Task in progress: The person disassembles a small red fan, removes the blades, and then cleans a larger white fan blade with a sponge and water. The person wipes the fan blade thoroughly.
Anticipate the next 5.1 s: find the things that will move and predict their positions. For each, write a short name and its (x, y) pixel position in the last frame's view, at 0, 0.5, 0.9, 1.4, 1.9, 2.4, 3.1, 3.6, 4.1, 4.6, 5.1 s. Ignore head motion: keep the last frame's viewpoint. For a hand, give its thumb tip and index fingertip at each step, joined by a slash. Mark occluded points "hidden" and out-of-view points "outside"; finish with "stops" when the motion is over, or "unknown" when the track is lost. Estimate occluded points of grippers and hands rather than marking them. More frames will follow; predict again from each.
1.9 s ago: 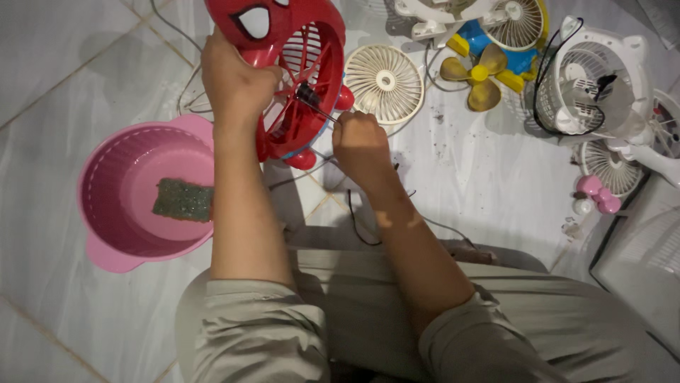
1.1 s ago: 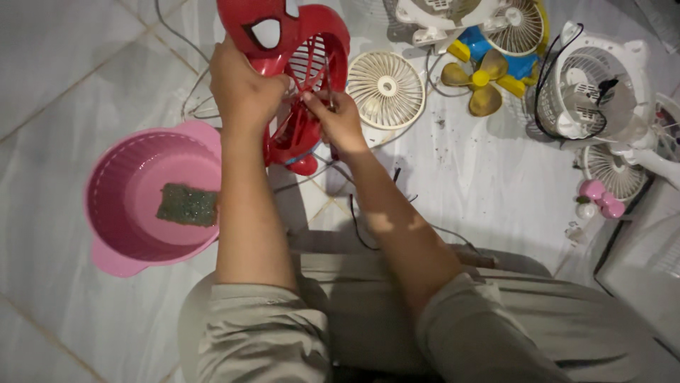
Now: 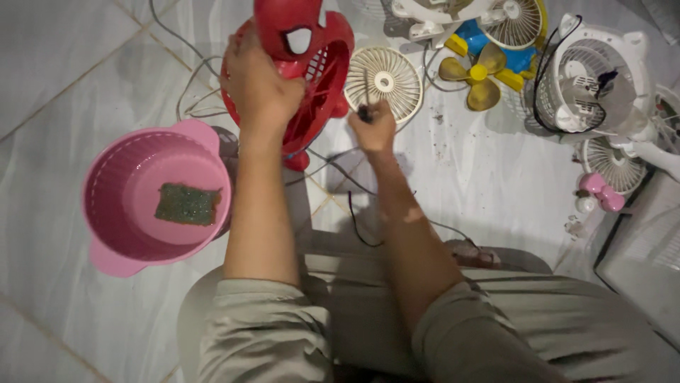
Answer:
red fan rear housing: (289, 85) (287, 84) (286, 87) (283, 83) (281, 83) (289, 121) (291, 122) (269, 136) (269, 112) (277, 82) (280, 102)
red Spider-Man fan front cover: (310, 94) (310, 89) (311, 86) (311, 81) (309, 83) (310, 107) (313, 104) (293, 106) (277, 72) (254, 55) (259, 72)
purple-handled screwdriver: (367, 101) (365, 118) (312, 105) (302, 110) (318, 108) (310, 84) (312, 129) (366, 144) (369, 95) (346, 104) (356, 85)
small black plastic piece: (364, 113) (367, 128) (359, 147) stops
left hand: (295, 78)/(261, 20) (305, 76)/(264, 12) (300, 77)/(287, 37) (281, 64)/(273, 40) (265, 55)/(271, 42) (286, 76)/(272, 47) (230, 64)/(253, 61) (160, 44)/(174, 40) (216, 40)/outside (294, 25)/outside (308, 48)/outside
right hand: (351, 115)/(365, 108) (357, 129)/(373, 123) (292, 122)/(306, 103) (281, 127)/(294, 93) (289, 119)/(294, 98) (285, 73)/(282, 76) (291, 155)/(301, 135) (348, 167)/(346, 143) (369, 118)/(368, 93) (343, 125)/(342, 96) (367, 95)/(358, 76)

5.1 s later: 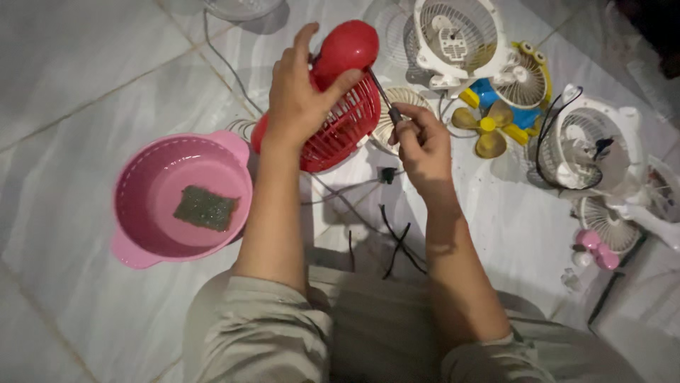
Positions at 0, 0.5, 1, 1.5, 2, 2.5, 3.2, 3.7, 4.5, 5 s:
red Spider-Man fan front cover: (313, 90) (320, 81) (316, 83) (318, 80) (296, 100) (297, 101) (300, 108) (313, 111) (309, 102) (310, 104)
purple-handled screwdriver: (392, 111) (361, 97) (357, 95) (359, 93) (373, 100) (382, 94) (409, 126) (393, 98) (364, 101) (363, 161)
left hand: (359, 75)/(313, 26) (278, 39)/(291, 22) (262, 45)/(287, 40) (269, 45)/(288, 39) (292, 41)/(305, 64) (305, 44)/(297, 82) (320, 57)/(307, 83) (341, 60)/(319, 86) (335, 53)/(321, 96) (342, 55)/(335, 92)
right hand: (401, 120)/(395, 103) (364, 114)/(365, 88) (362, 113)/(362, 87) (364, 113)/(363, 86) (375, 118)/(383, 100) (383, 108)/(391, 103) (393, 137)/(404, 122) (354, 116)/(402, 65) (374, 117)/(374, 104) (369, 169)/(369, 159)

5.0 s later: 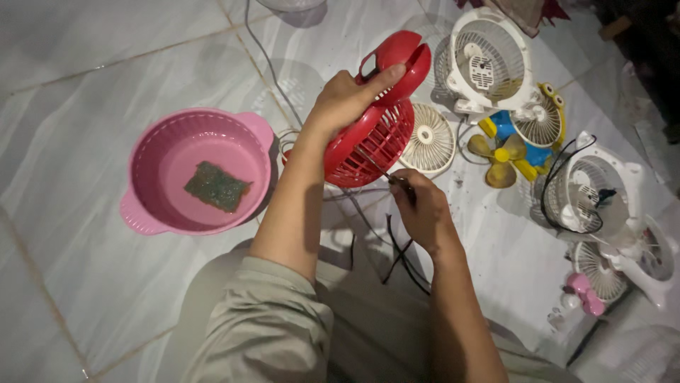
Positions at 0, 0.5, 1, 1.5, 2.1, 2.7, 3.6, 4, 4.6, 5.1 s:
red Spider-Man fan front cover: (353, 115) (350, 114) (353, 114) (347, 115) (348, 114) (346, 116) (336, 125) (334, 124) (329, 107) (331, 101)
purple-handled screwdriver: (391, 178) (397, 177) (392, 174) (390, 169) (390, 168) (390, 169) (394, 173) (399, 171) (441, 112) (428, 133)
left hand: (398, 76)/(376, 108) (395, 66)/(379, 97) (400, 71)/(376, 106) (393, 67)/(375, 102) (393, 65)/(373, 100) (392, 68)/(372, 109) (367, 111)/(364, 97) (368, 107)/(365, 92) (333, 113)/(349, 89) (308, 118)/(325, 83)
right hand: (395, 187)/(397, 177) (401, 185)/(401, 174) (393, 182)/(395, 170) (396, 174)/(401, 166) (395, 177)/(407, 167) (393, 177)/(397, 169) (393, 181)/(401, 170) (401, 178)/(410, 171) (444, 129)/(444, 119) (437, 148)/(432, 138)

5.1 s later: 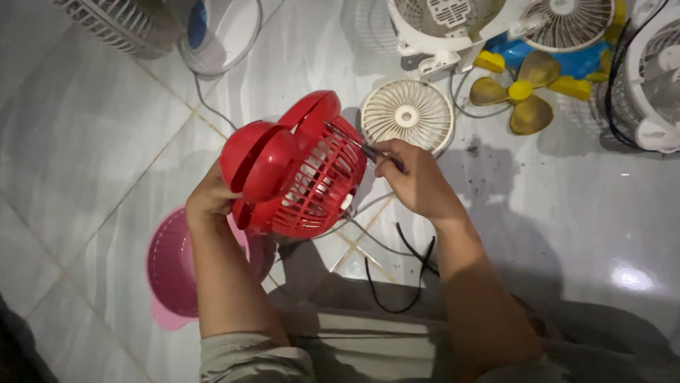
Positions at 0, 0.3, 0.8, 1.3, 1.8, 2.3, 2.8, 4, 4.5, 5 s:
red fan rear housing: (313, 179) (318, 178) (317, 173) (315, 165) (315, 177) (318, 201) (316, 182) (315, 173) stops
red Spider-Man fan front cover: (266, 160) (263, 160) (260, 167) (248, 157) (280, 167) (282, 185) (262, 158) (260, 160) (256, 161) (252, 163)
purple-handled screwdriver: (367, 149) (368, 146) (367, 139) (351, 114) (352, 113) (361, 148) (358, 164) (358, 174) (354, 170) (352, 171)
left hand: (246, 190)/(256, 143) (257, 192)/(265, 149) (263, 192)/(270, 153) (269, 175)/(265, 149) (268, 180)/(266, 143) (305, 128)/(300, 145) (303, 142)/(298, 141) (300, 154)/(308, 142) (294, 153)/(302, 144) (288, 155)/(298, 146)
right hand: (381, 162)/(375, 151) (374, 163)/(381, 148) (375, 152)/(385, 137) (362, 116)/(367, 102) (368, 124)/(363, 113) (374, 156)/(367, 143) (365, 175)/(369, 163) (355, 187)/(363, 168) (358, 183)/(365, 165) (358, 180)/(365, 161)

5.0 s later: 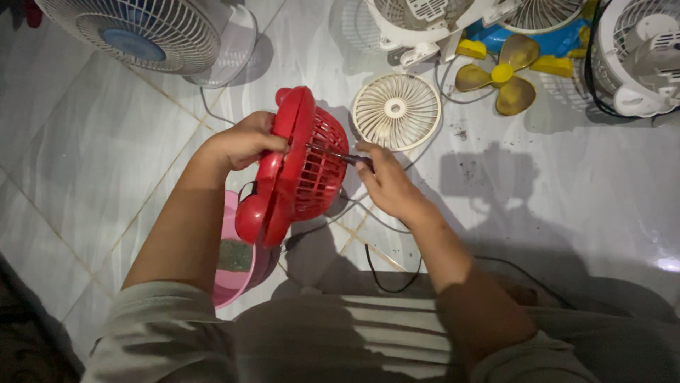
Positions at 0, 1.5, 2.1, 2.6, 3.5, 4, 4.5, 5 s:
red fan rear housing: (310, 166) (326, 151) (340, 152) (343, 166) (350, 181) (360, 167) (359, 166) (380, 164)
red Spider-Man fan front cover: (272, 162) (290, 74) (314, 55) (310, 82) stops
purple-handled screwdriver: (348, 159) (389, 165) (407, 164) (409, 173) (433, 180) hidden hidden hidden
small white three-blade propeller: hidden (325, 151) (338, 152) (341, 166) (349, 183) (359, 167) (344, 169) (348, 170)
left hand: (285, 148)/(297, 139) (281, 125)/(283, 89) (287, 90)/(278, 58) (311, 176)/(288, 157) (319, 204)/(290, 183) (324, 200)/(286, 183) (329, 175)/(294, 140) (318, 146)/(317, 139)
right hand: (356, 167)/(360, 147) (393, 173)/(388, 168) (404, 175)/(397, 168) (409, 178)/(406, 177) (436, 186)/(442, 176) (481, 126)/(478, 113) (351, 194)/(336, 170) (354, 181)/(340, 172)

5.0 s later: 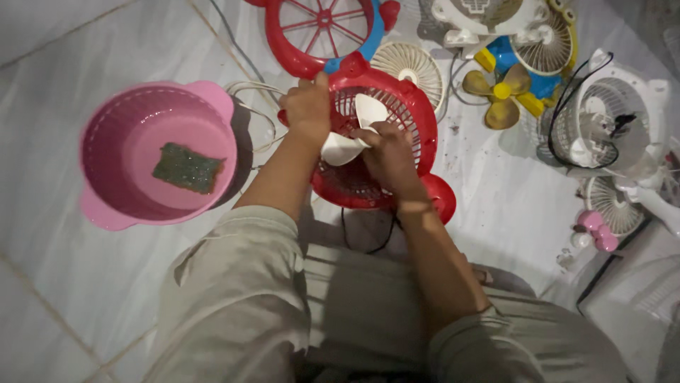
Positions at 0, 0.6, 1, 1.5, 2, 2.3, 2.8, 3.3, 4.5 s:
red fan rear housing: (372, 138) (373, 137) (372, 132) (380, 136) (382, 123) (379, 129) (380, 130) (363, 121) (359, 102)
small white three-blade propeller: (361, 136) (366, 138) (365, 136) (370, 139) (381, 123) (379, 131) (380, 136) (357, 120) (345, 112)
left hand: (315, 94)/(315, 85) (316, 93)/(316, 82) (316, 97)/(316, 86) (320, 99)/(318, 82) (335, 85)/(317, 65) (325, 96)/(318, 72) (355, 85)/(337, 72) (325, 96)/(317, 90) (300, 114)/(309, 84)
right hand: (362, 150)/(352, 136) (377, 129)/(380, 104) (351, 140)/(363, 119) (359, 146)/(360, 133) (387, 146)/(380, 141) (393, 131)/(399, 119) (382, 155)/(372, 133) (350, 107)/(367, 103) (339, 108)/(362, 103)

